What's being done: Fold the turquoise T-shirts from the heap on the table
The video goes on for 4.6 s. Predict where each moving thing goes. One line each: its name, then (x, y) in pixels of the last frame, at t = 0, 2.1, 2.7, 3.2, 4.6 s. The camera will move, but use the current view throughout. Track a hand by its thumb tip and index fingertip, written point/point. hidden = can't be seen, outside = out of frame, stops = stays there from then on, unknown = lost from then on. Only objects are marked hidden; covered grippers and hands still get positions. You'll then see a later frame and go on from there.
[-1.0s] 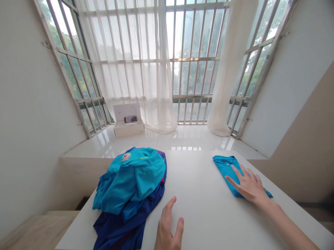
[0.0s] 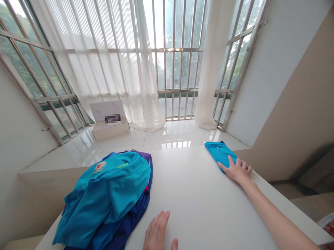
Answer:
turquoise T-shirt with white print: (104, 194) outside outside outside (178, 242)
left hand: (167, 232)/(167, 213) outside/(139, 235) outside/(165, 248) outside (103, 198)/(93, 186)
right hand: (219, 162)/(229, 157) (315, 211)/(270, 203) outside/(173, 232) (216, 242)/(197, 212) (230, 210)/(232, 215)

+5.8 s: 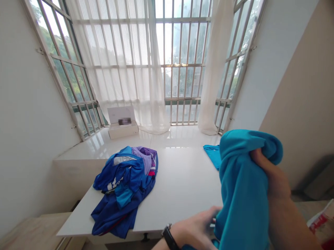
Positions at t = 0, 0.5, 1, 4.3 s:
turquoise T-shirt with white print: (245, 191) (247, 187) (208, 197) (204, 198)
left hand: outside/(235, 212) (203, 241)/(203, 216) (164, 167)/(162, 161) (124, 158)/(122, 159)

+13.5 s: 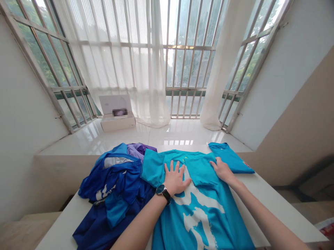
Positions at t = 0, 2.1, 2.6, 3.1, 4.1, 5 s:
turquoise T-shirt with white print: (197, 201) (207, 196) (204, 193) (204, 185) (207, 194) (207, 197)
right hand: (212, 160)/(213, 161) (194, 154)/(196, 154) (173, 151)/(174, 148) (171, 147)/(172, 146) (171, 147)/(173, 147) (188, 150)/(189, 148)

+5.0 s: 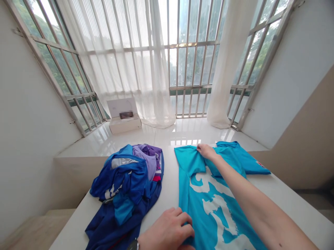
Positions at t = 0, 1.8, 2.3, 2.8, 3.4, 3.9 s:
turquoise T-shirt with white print: (215, 198) (225, 220) (225, 221) (224, 221) (209, 205) (198, 198)
left hand: outside/(192, 237) outside outside (183, 238)/outside (199, 176)/(191, 163) (192, 162)/(188, 157)
right hand: (194, 150)/(195, 147) outside outside outside (207, 182)/(211, 169) (206, 160)/(205, 154)

